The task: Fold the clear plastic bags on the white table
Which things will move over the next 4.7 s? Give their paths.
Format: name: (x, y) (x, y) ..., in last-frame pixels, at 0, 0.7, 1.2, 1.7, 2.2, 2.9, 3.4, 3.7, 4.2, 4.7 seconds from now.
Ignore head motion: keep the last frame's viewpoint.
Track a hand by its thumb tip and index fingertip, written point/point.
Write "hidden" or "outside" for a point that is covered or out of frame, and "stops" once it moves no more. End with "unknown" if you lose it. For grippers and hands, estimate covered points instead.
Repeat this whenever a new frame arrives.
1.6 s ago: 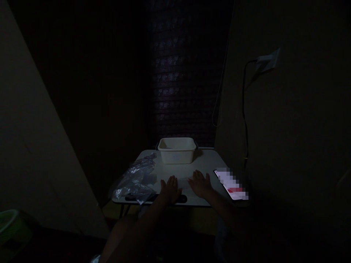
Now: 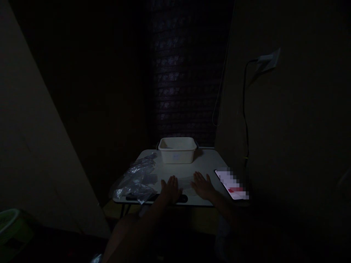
right hand: (191, 183)/(193, 175) (190, 182)/(190, 173) (182, 187)/(182, 178) unknown

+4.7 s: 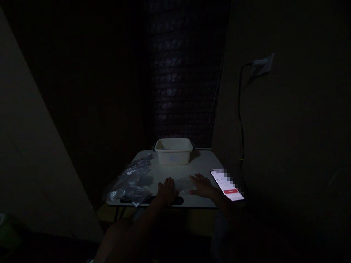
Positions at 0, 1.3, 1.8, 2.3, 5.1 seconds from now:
clear plastic bag: (183, 185) (179, 185) (182, 184) (184, 185) (191, 187)
left hand: (178, 190)/(174, 181) (178, 192)/(174, 181) (178, 188)/(175, 180) (173, 188)/(170, 185) (186, 189)/(191, 181)
right hand: (190, 194)/(190, 177) (180, 192)/(180, 182) (191, 185)/(190, 178) (197, 185)/(198, 185) (195, 178)/(194, 174)

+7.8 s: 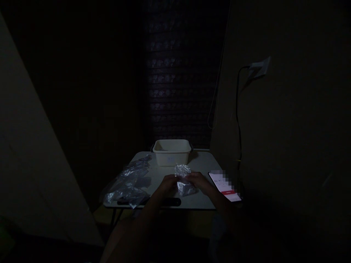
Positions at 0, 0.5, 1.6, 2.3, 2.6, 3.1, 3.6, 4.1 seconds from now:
clear plastic bag: (184, 180) (184, 179) (185, 181) (188, 189) (186, 192) stops
left hand: (181, 178)/(181, 180) (179, 177)/(179, 181) (178, 178)/(180, 178) (194, 201)/(186, 184) (194, 205)/(189, 184) stops
right hand: (186, 178)/(188, 181) (186, 179)/(187, 180) (189, 180)/(188, 171) (194, 183)/(190, 176) (184, 190)/(183, 182) stops

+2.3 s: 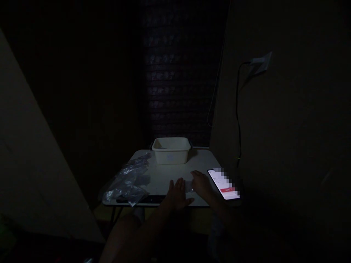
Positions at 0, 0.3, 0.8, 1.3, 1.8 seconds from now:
right hand: (193, 181)/(189, 174) (183, 188)/(182, 180) stops

